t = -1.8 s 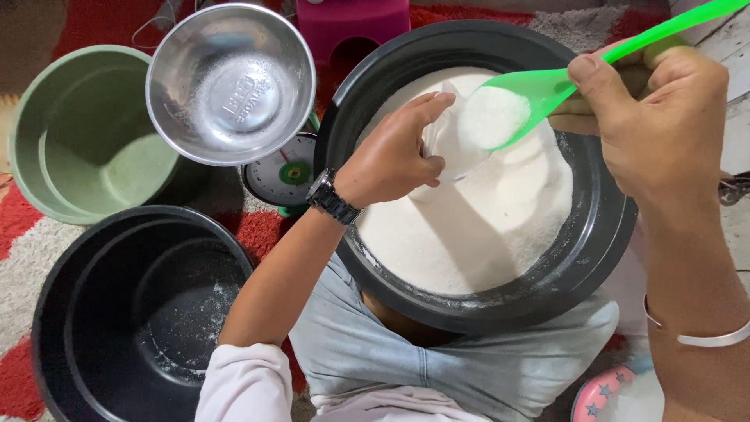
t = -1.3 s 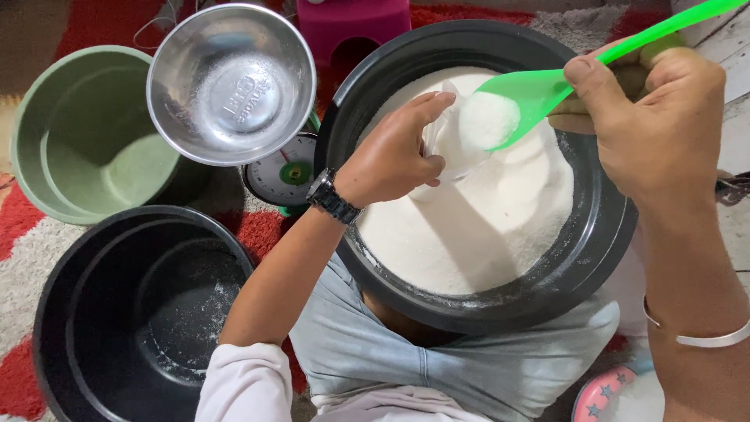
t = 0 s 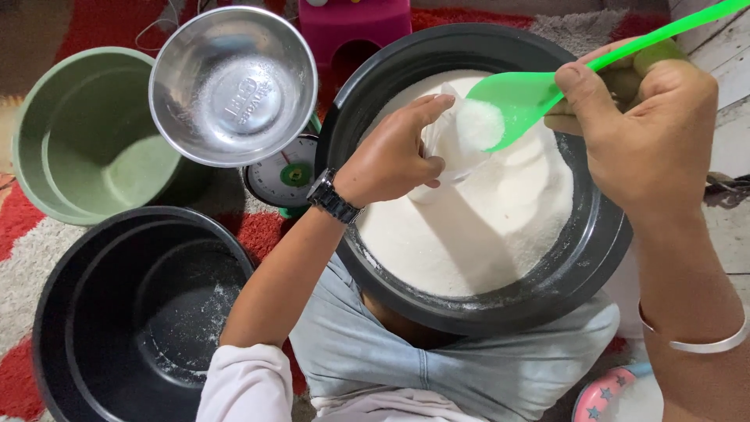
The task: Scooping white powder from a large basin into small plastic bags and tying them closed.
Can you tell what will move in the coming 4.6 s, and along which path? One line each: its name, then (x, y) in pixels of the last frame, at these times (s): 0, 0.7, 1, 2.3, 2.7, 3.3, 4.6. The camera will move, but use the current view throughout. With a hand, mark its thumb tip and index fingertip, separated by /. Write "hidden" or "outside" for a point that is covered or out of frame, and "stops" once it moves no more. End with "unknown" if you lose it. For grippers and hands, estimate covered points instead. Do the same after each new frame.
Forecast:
green plastic scoop: (548, 86) (538, 122) (602, 119) (498, 174) stops
clear plastic bag of white powder: (452, 154) (449, 152) (451, 150) (444, 139) (463, 158) (468, 168) (526, 150)
left hand: (431, 168)/(445, 102) (428, 166)/(447, 101) (428, 164)/(443, 99) (415, 127)/(415, 112) (463, 119)/(470, 110) (490, 129)/(520, 112) (398, 152)/(441, 145)
right hand: (564, 74)/(579, 74) (541, 126)/(567, 107) (616, 116)/(631, 119) (495, 92)/(486, 87) (531, 105)/(521, 98) (482, 135)/(482, 116) (653, 98)/(598, 102)

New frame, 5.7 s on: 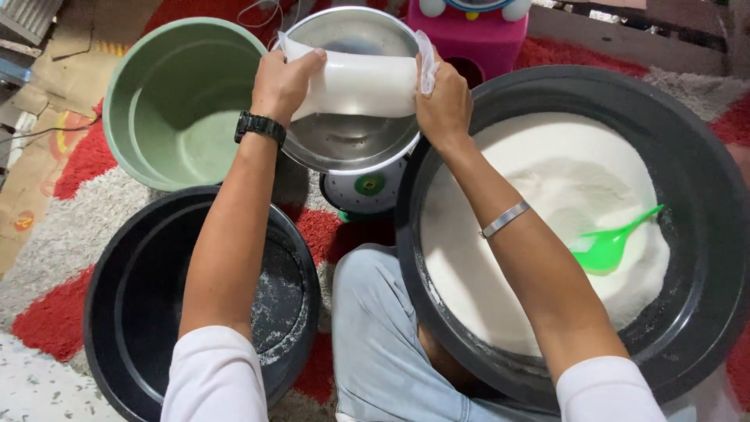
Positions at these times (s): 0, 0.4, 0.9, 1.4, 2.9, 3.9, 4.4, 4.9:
clear plastic bag of white powder: (361, 84) (363, 86) (358, 84) (358, 84) (357, 79) (345, 70) (480, 99) (650, 135)
left hand: (316, 58)/(311, 60) (319, 63)/(310, 74) (464, 182)/(447, 192) (467, 185)/(464, 184) (462, 200)/(462, 200) (468, 212)/(469, 213) (476, 214)/(470, 220) (469, 216)/(468, 221)
right hand: (419, 59)/(424, 71) (419, 63)/(428, 40) (568, 160)/(572, 174) (606, 207)/(618, 195) (440, 77)/(457, 97) (602, 68)/(599, 75) unknown

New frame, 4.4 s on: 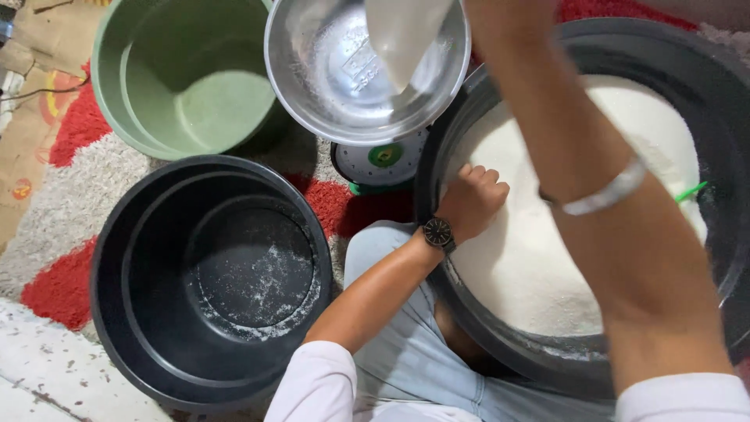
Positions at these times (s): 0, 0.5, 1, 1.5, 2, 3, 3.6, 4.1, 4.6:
clear plastic bag of white powder: (514, 68) (702, 110) (645, 211) (661, 238) (679, 246) (727, 263) (681, 260) (669, 257) (663, 253)
left hand: (498, 193)/(492, 200) (490, 196)/(489, 201) (555, 209)/(554, 170) (598, 205)/(652, 182) (616, 191)/(668, 185) (666, 207)/(741, 180) (674, 202)/(686, 192) (668, 197)/(670, 207) (659, 194)/(656, 200)

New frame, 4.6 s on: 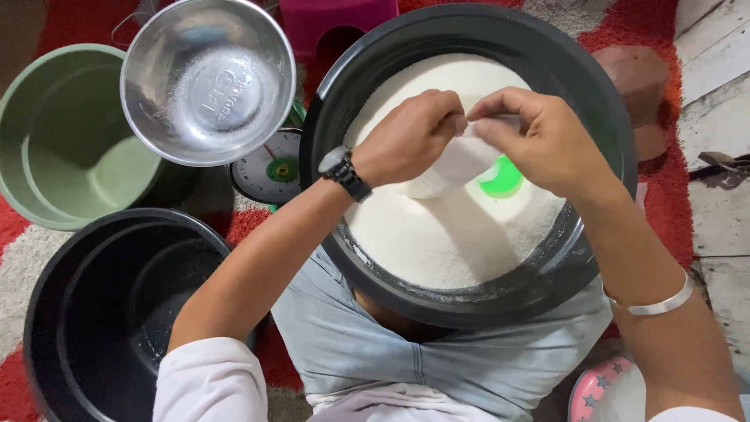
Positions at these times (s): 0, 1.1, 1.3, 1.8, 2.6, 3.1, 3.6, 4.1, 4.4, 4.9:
clear plastic bag of white powder: (451, 163) (455, 165) (446, 165) (447, 165) (447, 165) (446, 166) (444, 168) (447, 171) (439, 178) (439, 164)
left hand: (452, 119)/(455, 124) (453, 122)/(458, 127) (451, 120)/(454, 130) (450, 122)/(450, 137) (446, 123)/(449, 130) (450, 134)/(451, 129) (443, 132)/(449, 137) (450, 138)/(453, 140) (459, 145)/(462, 141) (439, 135)/(436, 120)
right hand: (477, 132)/(474, 129) (477, 130)/(474, 135) (475, 134)/(470, 130) (475, 131)/(469, 130) (475, 131)/(469, 134) (473, 130)/(470, 132) (471, 137)/(463, 132) (477, 136)/(474, 141) (497, 154)/(497, 164) (471, 128)/(474, 148)

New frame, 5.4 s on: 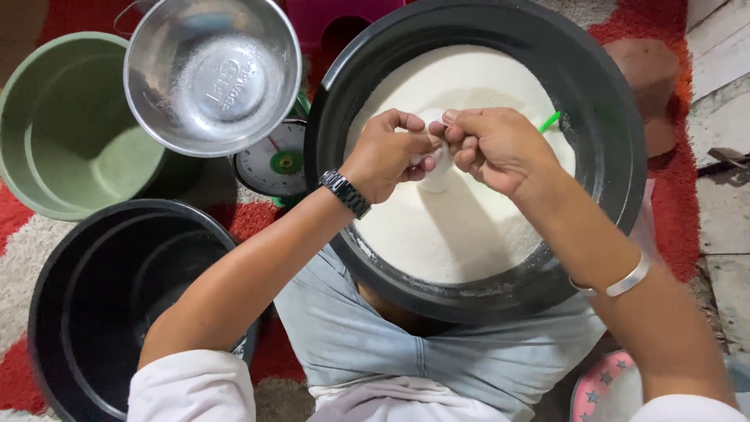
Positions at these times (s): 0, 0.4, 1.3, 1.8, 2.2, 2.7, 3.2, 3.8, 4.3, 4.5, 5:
left hand: (432, 140)/(421, 126) (445, 160)/(422, 146) (442, 132)/(434, 152) (438, 134)/(456, 130) (450, 132)/(457, 134) (445, 123)/(452, 122) (443, 129)/(453, 114) (440, 117)/(449, 113) (416, 115)/(423, 116) stops
right hand: (449, 113)/(448, 122) (458, 117)/(451, 121) (448, 146)/(431, 148) (466, 134)/(467, 149) (474, 131)/(467, 137) (464, 140)/(458, 127) (466, 125)/(460, 126) (452, 125)/(450, 132) (454, 146)/(450, 150) (454, 148)/(452, 152) (460, 146)/(457, 153)

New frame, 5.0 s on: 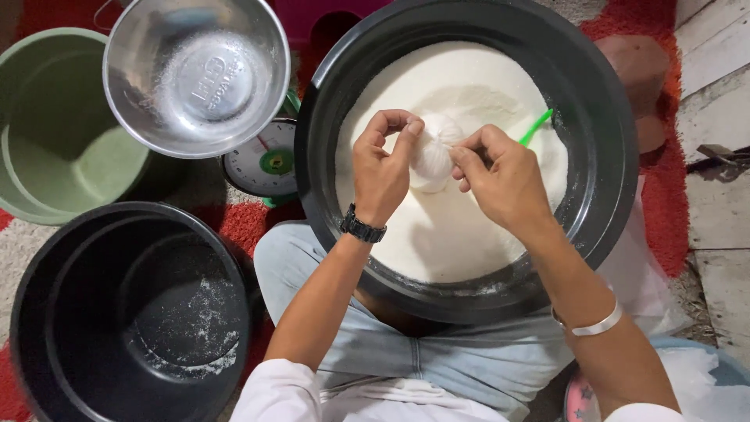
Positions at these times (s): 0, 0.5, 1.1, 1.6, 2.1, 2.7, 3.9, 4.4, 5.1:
clear plastic bag of white powder: (434, 156) (448, 153) (431, 168) (435, 175) (431, 172) (433, 167) (433, 148) (481, 115) (507, 120)
left hand: (415, 123)/(417, 124) (446, 123)/(451, 117) (446, 121)/(453, 109) (441, 133)/(439, 140) (435, 129)/(442, 127) (443, 137)/(443, 128) (457, 176)/(426, 101) (465, 138)/(453, 73) (412, 131)/(451, 147)
right hand: (459, 151)/(456, 159) (472, 97)/(472, 107) (451, 131)/(451, 129) (458, 128)/(457, 132) (452, 133)/(449, 129) (452, 130)/(445, 129) (456, 136)/(462, 121) (441, 148)/(480, 102) (454, 145)/(531, 103)

